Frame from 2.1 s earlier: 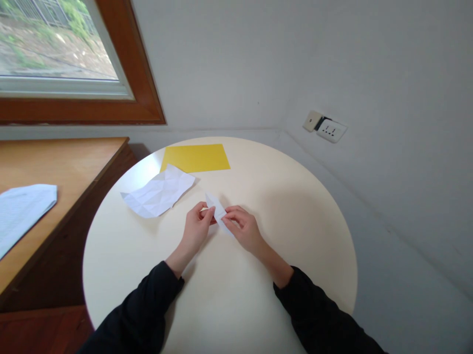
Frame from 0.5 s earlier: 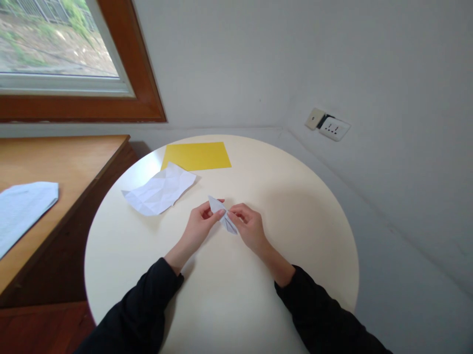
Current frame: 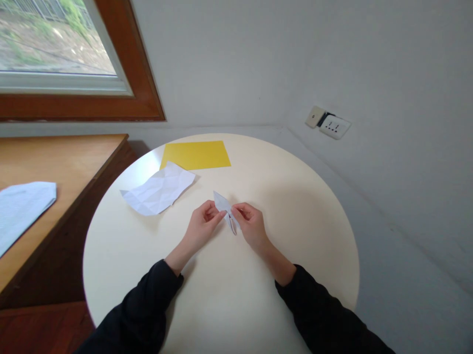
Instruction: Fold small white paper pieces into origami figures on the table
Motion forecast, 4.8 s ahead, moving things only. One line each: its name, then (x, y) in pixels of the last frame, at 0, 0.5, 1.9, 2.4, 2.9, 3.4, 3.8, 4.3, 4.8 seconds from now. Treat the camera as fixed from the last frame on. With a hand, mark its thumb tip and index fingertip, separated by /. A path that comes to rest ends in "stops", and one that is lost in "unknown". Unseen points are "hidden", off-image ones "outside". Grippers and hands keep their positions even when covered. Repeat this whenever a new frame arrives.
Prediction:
left hand: (228, 211)/(224, 212) (233, 218)/(221, 215) (226, 213)/(224, 211) (224, 215)/(225, 212) (227, 212)/(218, 216) (226, 213)/(216, 219) (227, 213)/(219, 217) (225, 211)/(215, 210) (227, 212)/(225, 212)
right hand: (230, 209)/(231, 212) (232, 208)/(232, 211) (231, 211)/(229, 203) (231, 212)/(227, 203) (230, 213)/(228, 205) (227, 215)/(229, 207) (229, 212)/(233, 205) (229, 212)/(230, 205) (229, 211)/(228, 209)

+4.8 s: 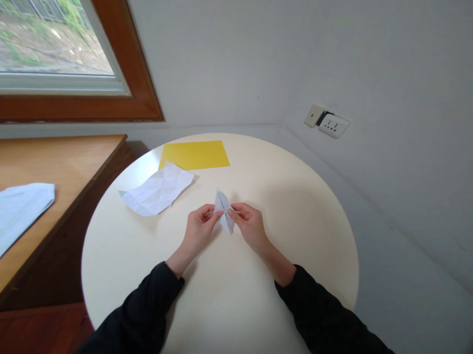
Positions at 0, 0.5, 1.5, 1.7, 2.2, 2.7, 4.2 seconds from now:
left hand: (226, 212)/(224, 212) (216, 217)/(222, 209) (223, 214)/(217, 208) (222, 213)/(217, 208) (219, 207)/(211, 216) (216, 214)/(207, 218) (220, 208)/(202, 206)
right hand: (227, 210)/(227, 209) (234, 211)/(226, 211) (224, 219)/(223, 204) (226, 218)/(222, 203) (228, 219)/(216, 207) (228, 220)/(215, 210) (226, 218)/(220, 201)

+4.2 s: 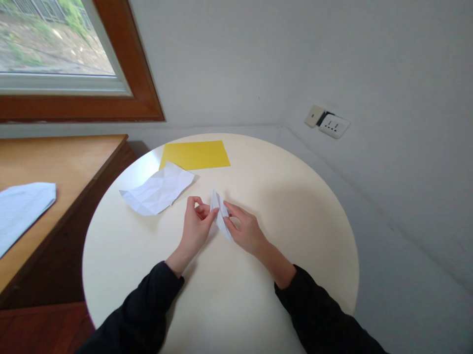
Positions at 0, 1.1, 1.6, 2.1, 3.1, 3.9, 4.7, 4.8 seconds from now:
left hand: (220, 208)/(203, 206) (225, 212)/(222, 214) (225, 211)/(224, 212) (223, 210)/(222, 210) (229, 214)/(225, 214) (226, 211)/(215, 218) (222, 211)/(220, 203) (223, 214)/(220, 203)
right hand: (226, 218)/(220, 201) (228, 213)/(221, 208) (227, 213)/(226, 202) (226, 214)/(227, 210) (227, 214)/(233, 214) (224, 213)/(225, 216) (230, 210)/(234, 194) (230, 210)/(231, 197)

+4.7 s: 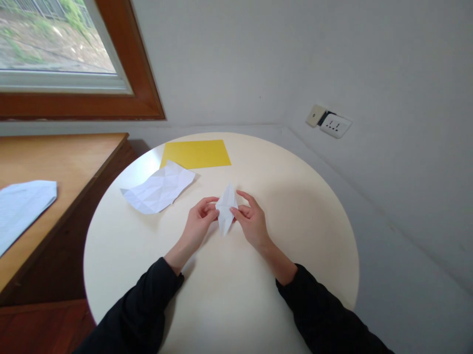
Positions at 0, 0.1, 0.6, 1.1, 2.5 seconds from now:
left hand: (223, 210)/(220, 201) (223, 212)/(221, 202) (222, 209)/(220, 204) (222, 210)/(220, 210) (225, 212)/(221, 211)
right hand: (230, 209)/(234, 193) (231, 209)/(231, 196) (229, 215)/(229, 195) (228, 213)/(238, 200) (230, 209)/(227, 211)

